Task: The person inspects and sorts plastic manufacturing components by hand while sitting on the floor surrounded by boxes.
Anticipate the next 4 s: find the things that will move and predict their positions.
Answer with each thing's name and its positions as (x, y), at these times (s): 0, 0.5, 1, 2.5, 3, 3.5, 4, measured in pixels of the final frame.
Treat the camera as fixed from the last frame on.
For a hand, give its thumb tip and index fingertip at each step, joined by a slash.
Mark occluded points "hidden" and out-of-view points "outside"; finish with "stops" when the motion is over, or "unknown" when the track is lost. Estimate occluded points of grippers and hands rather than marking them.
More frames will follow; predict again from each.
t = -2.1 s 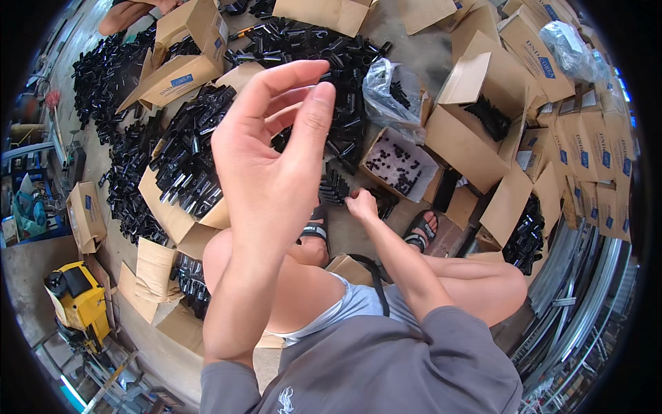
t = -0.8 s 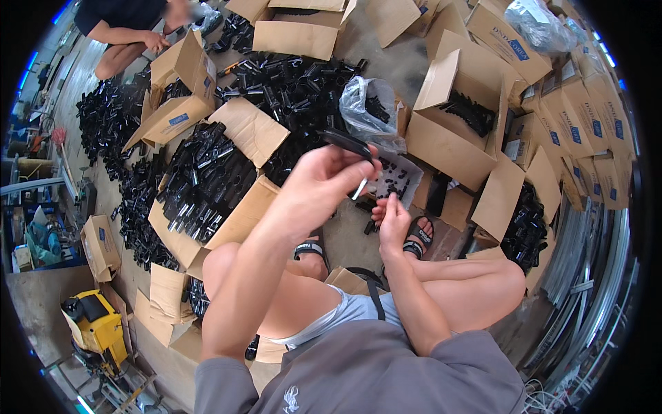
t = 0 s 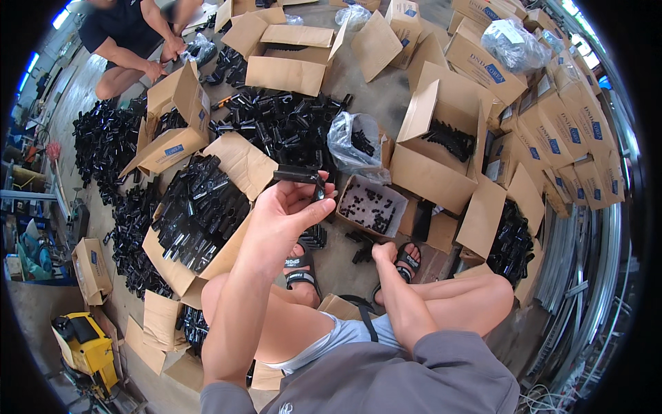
black metal elbow clamp half: (303, 177) (335, 198) (341, 218) (345, 190) (342, 189) (313, 175) (320, 183)
black metal elbow clamp half: (370, 246) (366, 220) (337, 231) (309, 169) (290, 146) (296, 117) (300, 75)
left hand: (330, 204)/(324, 176) (339, 232)/(341, 205) (337, 247)/(339, 225) (348, 194)/(339, 163) (344, 197)/(336, 168) (319, 192)/(306, 158) (317, 201)/(313, 172)
right hand: (377, 245)/(384, 246) (360, 241)/(358, 228) (355, 243)/(352, 216) (385, 189)/(380, 168) (380, 192)/(372, 170) (377, 127)/(377, 127) (355, 138)/(355, 139)

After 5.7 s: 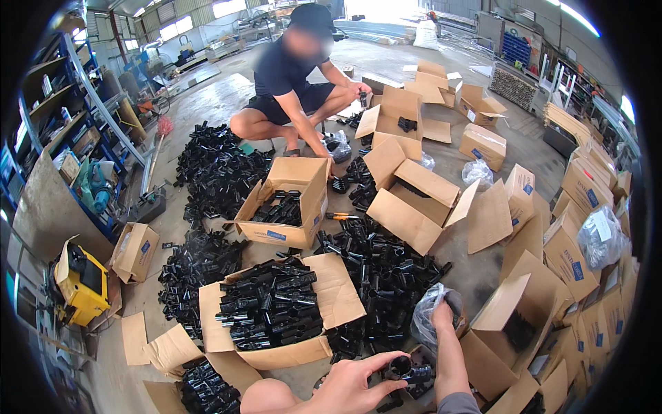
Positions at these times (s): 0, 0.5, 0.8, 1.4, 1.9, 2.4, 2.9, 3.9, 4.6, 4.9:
black metal elbow clamp half: (409, 373) (404, 369) (401, 361) (381, 335) (392, 353) (414, 372) (410, 371) (411, 379) (403, 377) (403, 360)
black metal elbow clamp half: (413, 376) (409, 374) (405, 364) (386, 340) (398, 358) (416, 377) (412, 375) (414, 383) (406, 381) (406, 365)
small black bolt: hidden hidden hidden (408, 350) (421, 366) hidden hidden hidden hidden hidden
left hand: (401, 384)/(403, 356) (399, 381)/(401, 354) (394, 371)/(395, 343) (367, 332)/(381, 322) (373, 358)/(384, 331) (409, 392)/(410, 359) (394, 364)/(397, 342) (405, 377)/(411, 366) (397, 376)/(399, 364) (391, 354)/(391, 345)
right hand: (432, 309)/(438, 302) (434, 303)/(437, 301) (456, 298)/(456, 296) (415, 362)/(419, 348) (421, 375)/(431, 364) (432, 384)/(432, 372) (422, 367)/(414, 361) (431, 375)/(432, 371) (434, 367)/(439, 354) (411, 372)/(416, 369)

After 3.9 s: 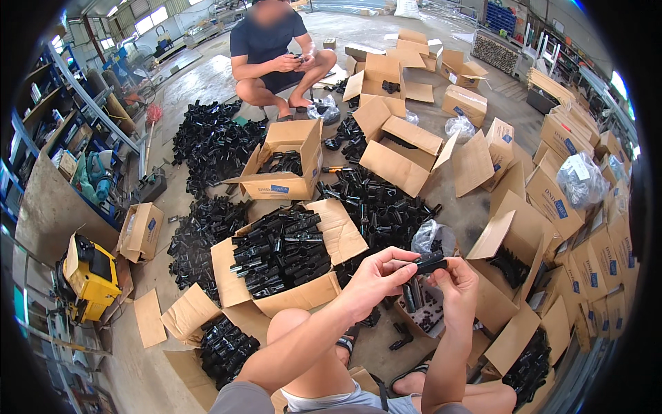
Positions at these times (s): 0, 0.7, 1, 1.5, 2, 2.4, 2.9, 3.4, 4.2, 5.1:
black metal elbow clamp half: (419, 272) (411, 272) (408, 252) (406, 253) (405, 252) (406, 251) (405, 247) (406, 248) (406, 246) (414, 249)
black metal elbow clamp half: (422, 276) (415, 276) (412, 256) (409, 257) (409, 256) (409, 255) (409, 251) (411, 252) (410, 250) (419, 254)
small black nut: hidden hidden hidden hidden hidden (443, 258) (415, 250) (411, 253) (408, 251) hidden
left hand: (413, 266)/(417, 260) (406, 267)/(406, 260) (398, 245)/(396, 240) (399, 248)/(396, 241) (399, 246)/(396, 239) (399, 249)/(395, 238) (401, 250)/(395, 238) (401, 253)/(393, 240) (398, 251)/(392, 239) (407, 258)/(403, 243)
right hand: (435, 268)/(436, 265) (437, 262)/(439, 251) (418, 307)/(422, 304) (414, 304)/(417, 301) (421, 302)/(421, 299) (449, 262)/(451, 258) (420, 258)/(421, 247) (417, 255)/(415, 246) (413, 256)/(412, 245) (418, 261)/(415, 252)

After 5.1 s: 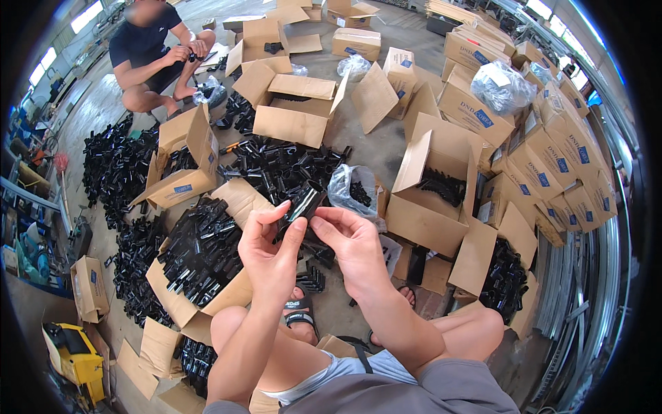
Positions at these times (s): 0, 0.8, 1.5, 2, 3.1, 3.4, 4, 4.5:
black metal elbow clamp half: (305, 210) (299, 212) (302, 212) (303, 211) (302, 211) (312, 224) (337, 242) (316, 227)
black metal elbow clamp half: (312, 213) (306, 216) (308, 215) (309, 215) (308, 214) (319, 227) (343, 243) (321, 228)
left hand: (301, 222)/(289, 208) (294, 225)/(284, 216) (296, 225)/(287, 218) (299, 225)/(286, 216) (292, 216)/(282, 205) (309, 226)/(297, 202) (345, 247)/(342, 231) (313, 229)/(308, 213)
right hand: (316, 221)/(312, 211) (310, 221)/(305, 217) (313, 223)/(305, 218) (312, 222)/(309, 212) (318, 237)/(319, 216) (335, 245)/(332, 223) (361, 254)/(356, 236) (374, 205)/(359, 196)

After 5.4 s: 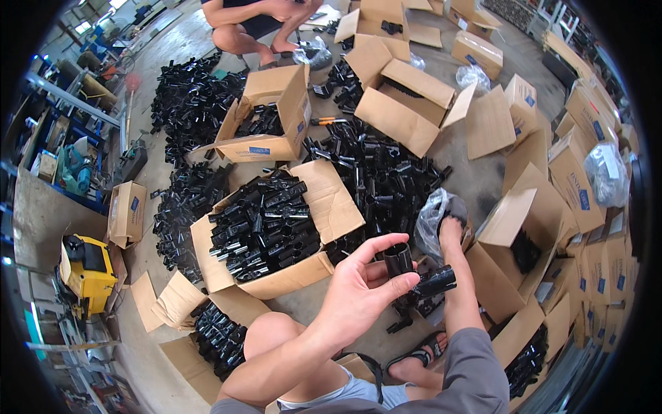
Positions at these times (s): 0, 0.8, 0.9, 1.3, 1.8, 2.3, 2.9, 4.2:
black metal elbow clamp half: (415, 275) (404, 255) (412, 251) (409, 257) (419, 285) (431, 290) (423, 293) (422, 276)
black metal elbow clamp half: (420, 279) (411, 261) (417, 257) (417, 263) (422, 292) (433, 295) (426, 298) (425, 281)
small black bolt: hidden (444, 229) (454, 251) (436, 287) hidden hidden hidden hidden
left hand: (416, 277)/(404, 239) (391, 255)/(376, 219) (393, 248)/(380, 215) (378, 255)/(387, 233) (408, 302)/(388, 241) (431, 320)/(436, 284) (419, 286)/(425, 274) (415, 272)/(412, 251)
right hand: (444, 221)/(447, 223) (448, 228)/(451, 220) (458, 257)/(462, 250) (441, 301)/(450, 290) (446, 299)/(452, 285) (449, 294)/(444, 279) (427, 291)/(433, 273) (435, 274)/(435, 269)

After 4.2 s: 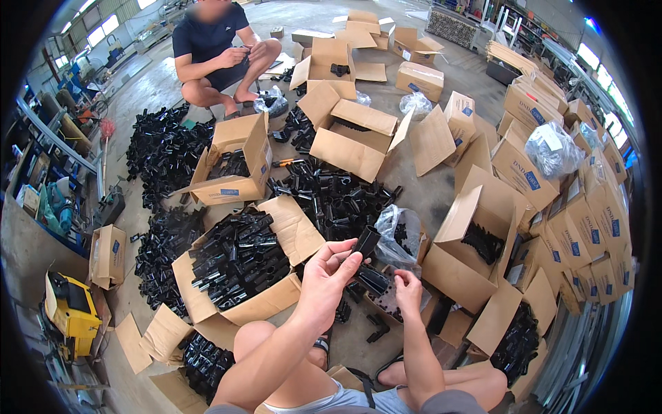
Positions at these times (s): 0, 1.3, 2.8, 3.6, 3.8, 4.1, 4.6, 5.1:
black metal elbow clamp half: (366, 259) (350, 246) (362, 249) (369, 250) (361, 252) (377, 254) (370, 250) (387, 281)
black metal elbow clamp half: (370, 263) (357, 250) (369, 252) (375, 253) (368, 255) (382, 257) (375, 253) (391, 284)
small black nut: (396, 275) (358, 252) hidden hidden hidden hidden hidden hidden
left hand: (358, 255)/(355, 242) (346, 257)/(338, 240) (355, 266)/(345, 248) (366, 263)/(358, 244) (361, 267)/(352, 246) (370, 268)/(366, 249) (362, 264)/(357, 247) (385, 293)/(384, 263)
right hand: (397, 277)/(397, 274) (361, 258)/(362, 247) (370, 264)/(369, 254) (376, 259)/(376, 251) (372, 261)/(373, 252) (387, 262)/(386, 253) (377, 261)/(373, 254) (412, 288)/(391, 264)

